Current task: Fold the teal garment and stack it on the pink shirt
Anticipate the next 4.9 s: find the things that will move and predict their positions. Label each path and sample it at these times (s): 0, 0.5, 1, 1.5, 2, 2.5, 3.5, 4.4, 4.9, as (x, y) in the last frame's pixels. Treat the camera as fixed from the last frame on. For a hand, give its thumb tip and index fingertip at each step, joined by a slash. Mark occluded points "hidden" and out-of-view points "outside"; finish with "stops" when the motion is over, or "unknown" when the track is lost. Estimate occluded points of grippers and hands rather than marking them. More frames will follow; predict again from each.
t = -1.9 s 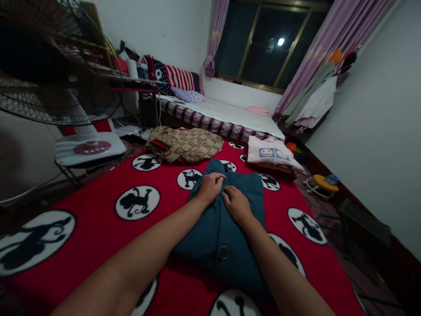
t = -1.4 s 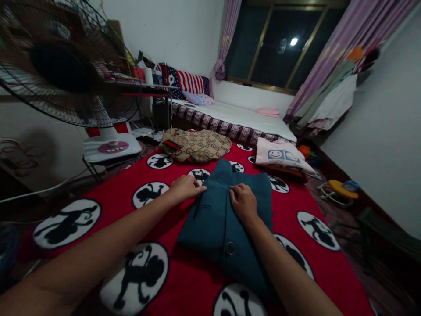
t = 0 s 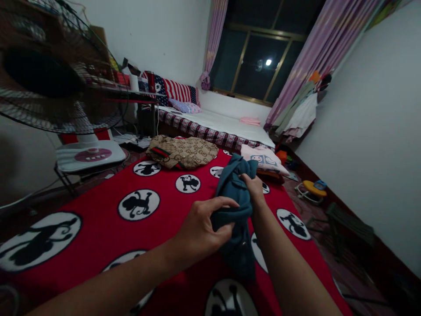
teal jacket: (236, 204) (227, 193) (238, 207) (238, 219) (233, 220) (241, 220) (232, 217) stops
left hand: (232, 223)/(241, 209) (274, 240)/(288, 230) (261, 239)/(273, 230) (227, 193)/(225, 181) (222, 195)/(223, 183) (231, 213)/(232, 201) (214, 180)/(219, 173) (222, 168)/(229, 165) (220, 165)/(225, 165)

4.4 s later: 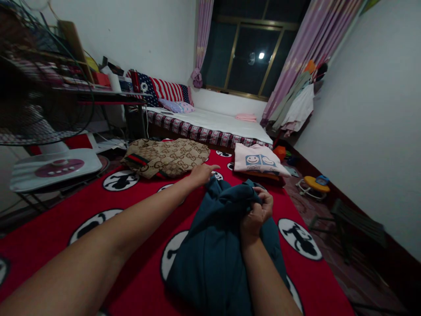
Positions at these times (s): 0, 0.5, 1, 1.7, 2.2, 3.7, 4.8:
left hand: (211, 175)/(219, 170) (208, 171)/(214, 171) (223, 183)/(226, 177) (211, 172)/(213, 172) (223, 206)/(222, 191) (215, 236)/(223, 219) (228, 196)/(226, 183)
right hand: (255, 201)/(256, 201) (254, 201)/(256, 201) (254, 201)/(256, 200) (240, 193)/(244, 183) (223, 200)/(218, 189) (238, 233)/(236, 212) unknown

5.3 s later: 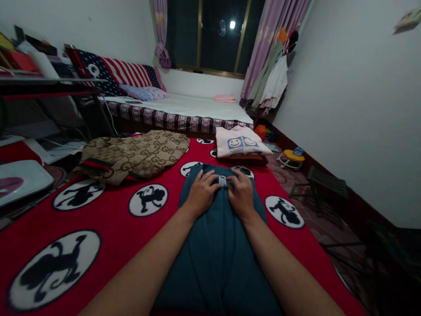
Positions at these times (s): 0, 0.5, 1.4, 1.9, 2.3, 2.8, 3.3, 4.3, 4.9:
teal jacket: (220, 241) (220, 242) (219, 242) (219, 242) (218, 241) (216, 232) (217, 230) stops
right hand: (231, 186)/(227, 180) (228, 190)/(220, 189) (227, 188)/(219, 185) (230, 189)/(222, 186) (230, 178)/(232, 165) (229, 177)/(229, 167) (232, 174)/(228, 173) (235, 172)/(230, 172) (233, 169)/(234, 174)

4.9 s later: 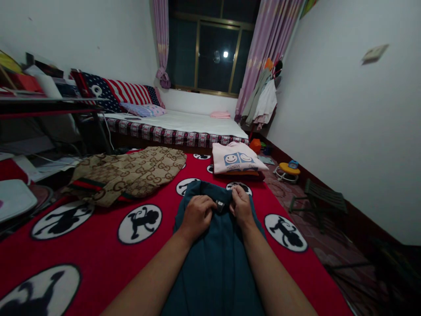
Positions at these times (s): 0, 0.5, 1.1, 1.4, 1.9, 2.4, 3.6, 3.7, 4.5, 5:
teal jacket: (214, 255) (215, 254) (214, 254) (215, 255) (215, 255) (214, 255) (217, 274) stops
left hand: (210, 208)/(217, 210) (210, 207)/(219, 209) (218, 205)/(219, 206) (216, 203)/(218, 206) (216, 204)/(217, 207) (217, 204)/(217, 207) (213, 218)/(212, 200) (209, 232)/(209, 211) (153, 250)/(153, 244) (179, 289)/(178, 276)
right hand: (231, 188)/(232, 192) (232, 187)/(232, 192) (231, 186)/(232, 192) (230, 187)/(231, 192) (222, 191)/(228, 189) (226, 189)/(234, 188) (220, 214)/(215, 205) (223, 232)/(215, 217) (269, 254)/(266, 241) (265, 249)/(269, 243)

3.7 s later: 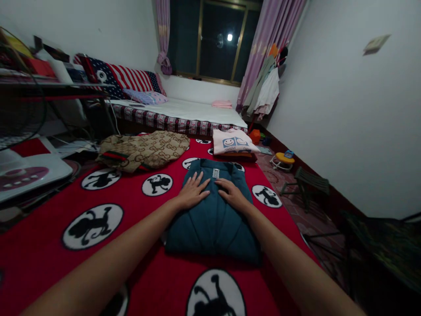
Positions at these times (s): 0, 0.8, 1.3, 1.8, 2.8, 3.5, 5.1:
teal jacket: (213, 214) (213, 214) (215, 212) (215, 211) (231, 204) (238, 204) (234, 141)
left hand: (208, 192)/(209, 179) (170, 198)/(168, 197) (189, 212)/(188, 212) (188, 199)/(183, 196) (230, 214)/(233, 201) (218, 172)/(222, 172) (206, 188)/(210, 182)
right hand: (219, 191)/(213, 182) (251, 205)/(250, 199) (249, 203)/(254, 202) (246, 200)/(250, 202) (227, 181)/(231, 176) (244, 187)/(245, 182) (247, 129)/(250, 128)

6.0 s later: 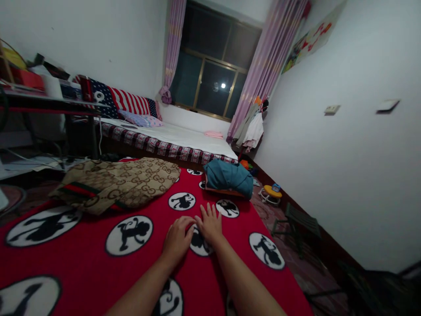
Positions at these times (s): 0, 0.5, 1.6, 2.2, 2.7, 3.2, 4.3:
tan patterned garment: (118, 183) (118, 183) hidden (98, 232) (92, 226) (106, 240) (115, 234)
left hand: (191, 228)/(197, 225) (185, 234)/(192, 231) unknown
right hand: (196, 217)/(201, 206) (193, 240)/(195, 228) (197, 238)/(195, 234) (221, 224)/(215, 218) (208, 224)/(201, 223) (204, 227)/(204, 218) (129, 288)/(132, 261)

